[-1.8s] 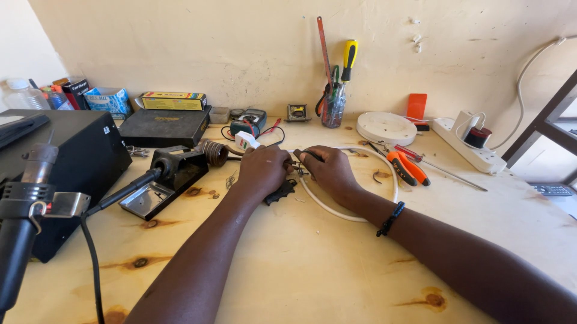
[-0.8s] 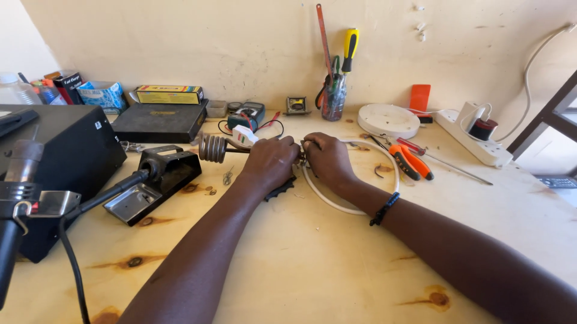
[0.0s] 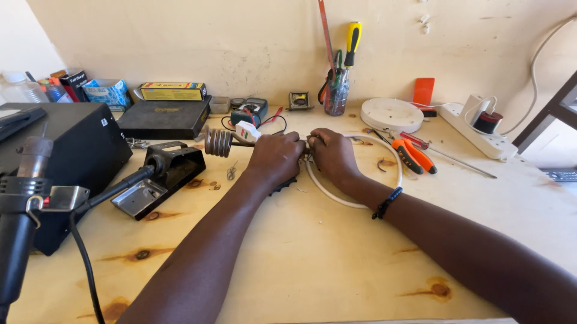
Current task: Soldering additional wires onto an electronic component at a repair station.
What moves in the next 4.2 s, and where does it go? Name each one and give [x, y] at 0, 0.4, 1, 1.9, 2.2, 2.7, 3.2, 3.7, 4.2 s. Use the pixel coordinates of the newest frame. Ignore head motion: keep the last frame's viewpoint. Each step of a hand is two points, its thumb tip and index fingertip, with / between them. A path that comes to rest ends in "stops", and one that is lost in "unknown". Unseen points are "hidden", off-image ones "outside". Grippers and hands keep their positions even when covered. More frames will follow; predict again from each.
coil immersion heater with white cord: [219, 143] [220, 158] [221, 164] [219, 166] [220, 169] [221, 166] [222, 160] stops
small brown-handled knife: [311, 139] [324, 127] [331, 129] [318, 139] [319, 138] hidden hidden hidden hidden
left hand: [294, 154]/[298, 152] [298, 152]/[300, 149] [306, 149]/[301, 144] [295, 151]/[295, 150] [298, 152]/[296, 149] [296, 148]/[296, 143] [298, 145]/[298, 141] stops
right hand: [311, 138]/[308, 134] [321, 129]/[319, 122] [325, 131]/[327, 128] [315, 136]/[317, 148] stops

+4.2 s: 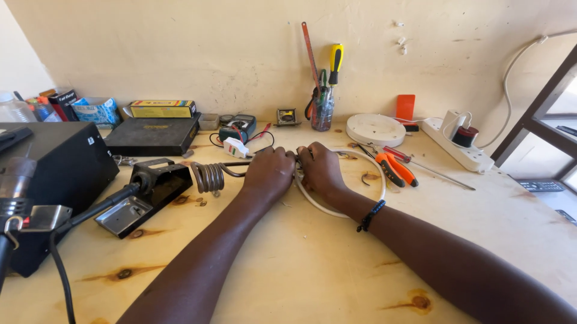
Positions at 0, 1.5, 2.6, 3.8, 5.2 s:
coil immersion heater with white cord: [210, 177] [208, 174] [210, 174] [208, 170] [205, 166]

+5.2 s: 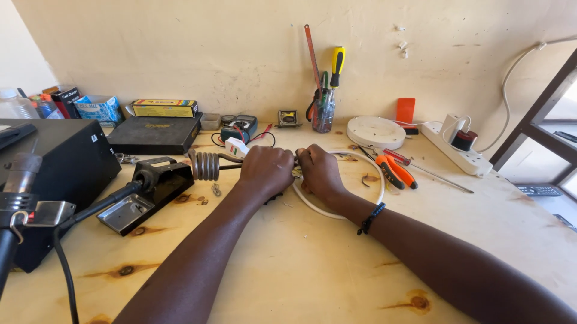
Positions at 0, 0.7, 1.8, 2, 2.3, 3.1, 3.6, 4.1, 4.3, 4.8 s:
coil immersion heater with white cord: [206, 166] [200, 182] [198, 184] [198, 182] [197, 185] [201, 188] [198, 178] [206, 158] [207, 160] [210, 161]
left hand: [292, 162]/[281, 167] [284, 163]/[277, 171] [280, 162]/[273, 166] [281, 162]/[274, 166] [276, 159]/[270, 164] [278, 162]/[274, 167] [285, 163]/[275, 165] [284, 163]/[285, 159] [284, 164]/[286, 160] [286, 161]/[289, 155]

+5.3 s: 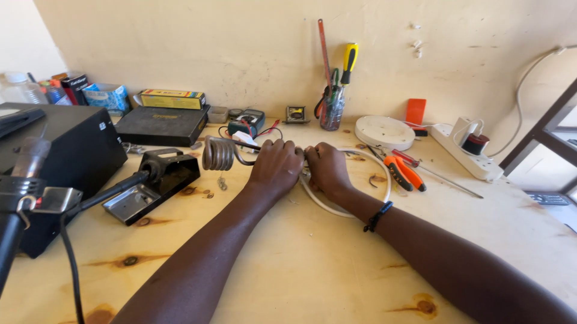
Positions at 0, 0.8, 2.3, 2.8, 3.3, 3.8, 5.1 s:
coil immersion heater with white cord: [219, 154] [214, 152] [214, 156] [214, 155] [217, 153] [209, 163] [206, 176]
left hand: [296, 156]/[297, 150] [296, 151]/[296, 148] [292, 158]/[295, 152] [292, 155]/[294, 154] [294, 157]/[295, 156] [293, 155]/[286, 161] [294, 159]/[291, 156]
right hand: [308, 148]/[309, 163] [313, 148]/[313, 162] [310, 148]/[309, 164] [311, 147]/[309, 162] [310, 149]/[310, 164] [309, 144]/[308, 162] [328, 139]/[327, 150]

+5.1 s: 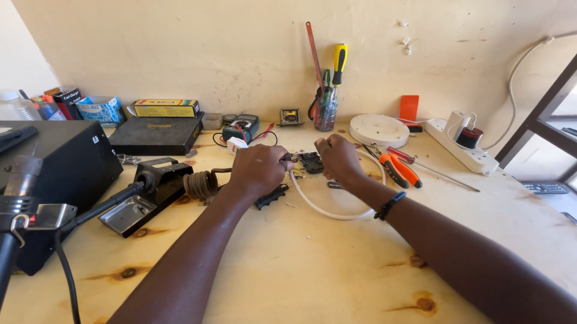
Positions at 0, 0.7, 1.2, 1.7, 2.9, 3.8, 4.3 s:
coil immersion heater with white cord: [201, 184] [203, 182] [203, 181] [203, 179] [200, 178] [201, 169] [208, 169]
left hand: [287, 163]/[285, 160] [291, 158]/[291, 152] [287, 162]/[288, 147] [288, 165]/[288, 151] [279, 176]/[281, 162] [271, 160]/[268, 160] [219, 127]/[224, 125]
right hand: [321, 141]/[320, 151] [313, 141]/[319, 141] [310, 155]/[310, 153] [305, 158]/[305, 156] [334, 135]/[325, 137] [222, 145]/[213, 145] [238, 162]/[234, 160]

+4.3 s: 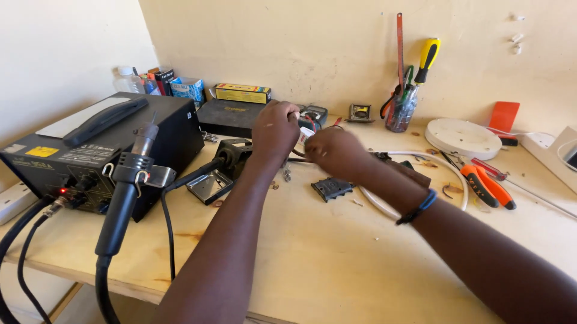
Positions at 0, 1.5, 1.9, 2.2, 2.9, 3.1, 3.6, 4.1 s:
black soldering iron: [198, 173] [186, 179] [177, 149] [379, 67] [393, 116] stops
left hand: [294, 115]/[298, 113] [333, 140]/[332, 136] [338, 140]/[338, 137] [354, 150]/[354, 155] [362, 163]/[364, 165] [359, 165]/[360, 168] [359, 172]/[361, 176] [359, 173]/[363, 178]
right hand: [310, 152]/[305, 148] [215, 189]/[201, 162] [187, 149]/[181, 135] [367, 64]/[368, 71] [386, 100]/[384, 106] [391, 103]/[391, 112] [381, 114]/[386, 117] [380, 117]/[382, 119]

